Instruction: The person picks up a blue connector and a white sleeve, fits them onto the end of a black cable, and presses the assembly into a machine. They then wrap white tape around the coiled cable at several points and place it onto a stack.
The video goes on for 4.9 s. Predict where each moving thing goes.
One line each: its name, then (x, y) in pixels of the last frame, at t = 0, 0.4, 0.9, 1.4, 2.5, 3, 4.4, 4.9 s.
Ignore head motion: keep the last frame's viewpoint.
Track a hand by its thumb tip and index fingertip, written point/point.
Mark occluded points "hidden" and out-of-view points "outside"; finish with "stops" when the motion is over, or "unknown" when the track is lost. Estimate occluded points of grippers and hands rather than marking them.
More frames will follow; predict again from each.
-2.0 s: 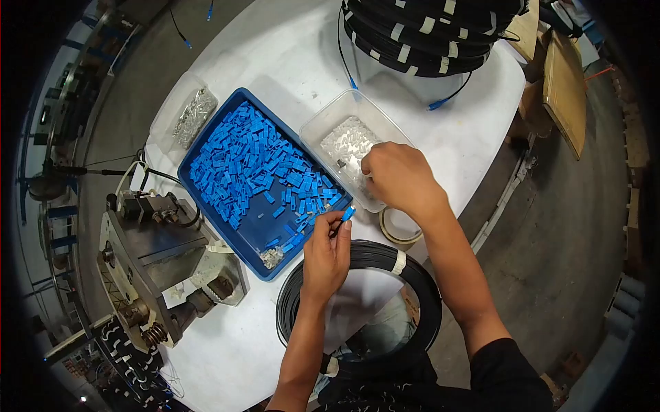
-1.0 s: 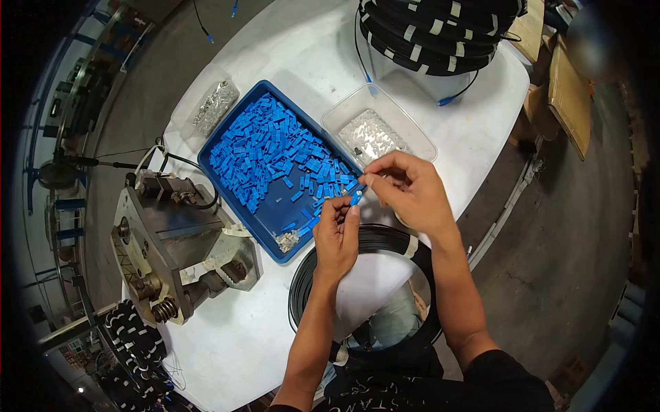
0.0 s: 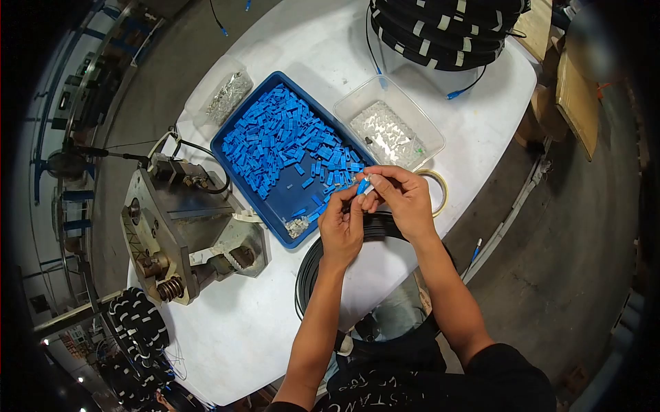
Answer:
coiled black cable: (373, 284) (374, 284) (373, 290) (372, 288) (371, 304) (370, 305) (318, 337) (276, 368)
blue connector: (363, 186) (359, 187) (352, 186) (354, 186) (388, 225) (376, 230) (257, 294) (205, 350)
left hand: (359, 198)/(359, 190) (354, 199)/(356, 191) (353, 197)/(357, 191) (354, 197)/(357, 192) (340, 265)/(312, 245) (312, 289)/(293, 270) (270, 314)/(251, 301) (233, 346)/(211, 339)
right hand: (374, 176)/(364, 170) (369, 179)/(358, 173) (355, 193)/(357, 165) (356, 190)/(356, 171) (394, 232)/(388, 220) (387, 236)/(382, 227) (347, 314)/(351, 289) (298, 361)/(287, 347)

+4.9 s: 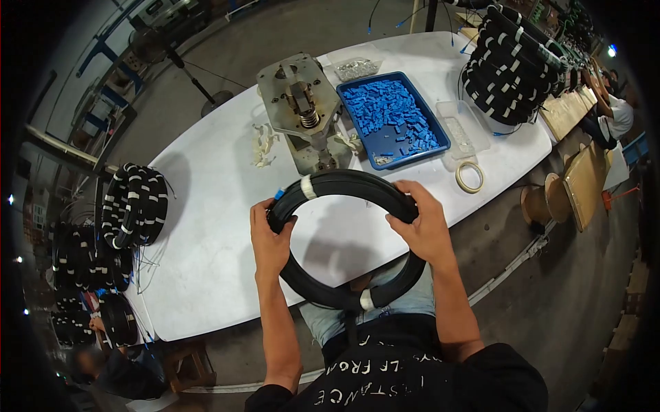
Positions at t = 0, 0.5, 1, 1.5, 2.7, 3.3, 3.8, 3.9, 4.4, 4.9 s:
coiled black cable: (345, 240) (318, 228) (326, 219) (311, 224) (322, 207) (340, 250) (332, 246) stops
blue connector: (278, 195) (229, 207) (232, 211) (238, 243) hidden hidden hidden hidden (257, 266) (246, 289)
small white sleeve: hidden hidden hidden hidden hidden (388, 199) (368, 189) (369, 188) (370, 186) hidden
left hand: (292, 218)/(274, 201) (260, 214)/(243, 206) (262, 206)/(246, 203) (254, 221)/(243, 211) (261, 216)/(252, 210) (288, 237)/(276, 230) (290, 227)/(276, 223) (291, 225)/(275, 219) (285, 199)/(268, 184) (307, 196)/(306, 190)
right hand: (392, 216)/(399, 189) (341, 209)/(323, 174) (377, 222)/(386, 176) (332, 221)/(326, 179) (354, 178)/(370, 142) (364, 202)/(376, 186) (358, 181)/(360, 181) (359, 180)/(362, 180) (362, 180)/(366, 180) (335, 185)/(330, 164)

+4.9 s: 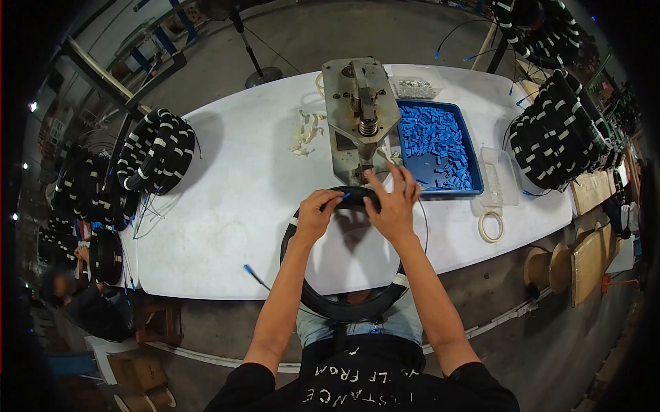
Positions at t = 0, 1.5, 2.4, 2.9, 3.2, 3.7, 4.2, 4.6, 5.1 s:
left hand: (339, 199)/(340, 193) (356, 179)/(355, 175) stops
right hand: (370, 198)/(372, 176) (387, 178)/(389, 177) stops

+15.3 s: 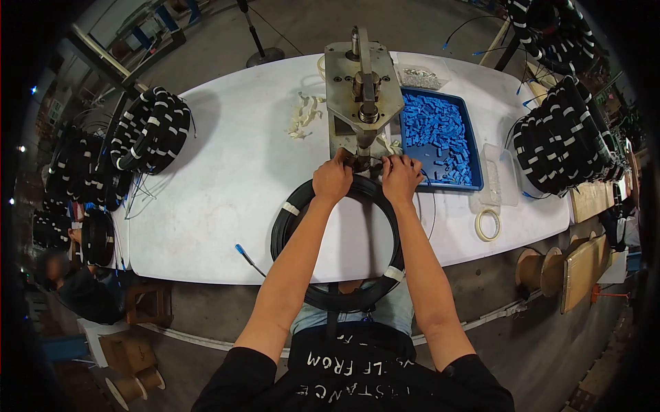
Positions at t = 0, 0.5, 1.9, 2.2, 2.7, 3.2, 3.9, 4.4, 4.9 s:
coiled black cable: (337, 242) (337, 242) (338, 243) (338, 243) (338, 243) (346, 251) (367, 242) (386, 225) (390, 225)
small white sleeve: hidden hidden hidden hidden hidden (375, 185) (445, 181) (438, 183) (446, 189)
left hand: (347, 165)/(344, 156) (348, 164)/(344, 157) (347, 165)/(344, 157) (347, 164)/(344, 157) (353, 167)/(348, 166) (377, 188)/(373, 187) (440, 183)/(442, 181) (435, 190)/(439, 188) (441, 196)/(444, 186)
right hand: (385, 160)/(389, 161) (385, 160)/(389, 161) (385, 160)/(389, 161) (385, 160)/(389, 160) (387, 165)/(390, 166) (412, 186)/(414, 187) (423, 205)/(429, 202) (429, 200)/(435, 195) (434, 202)/(441, 202)

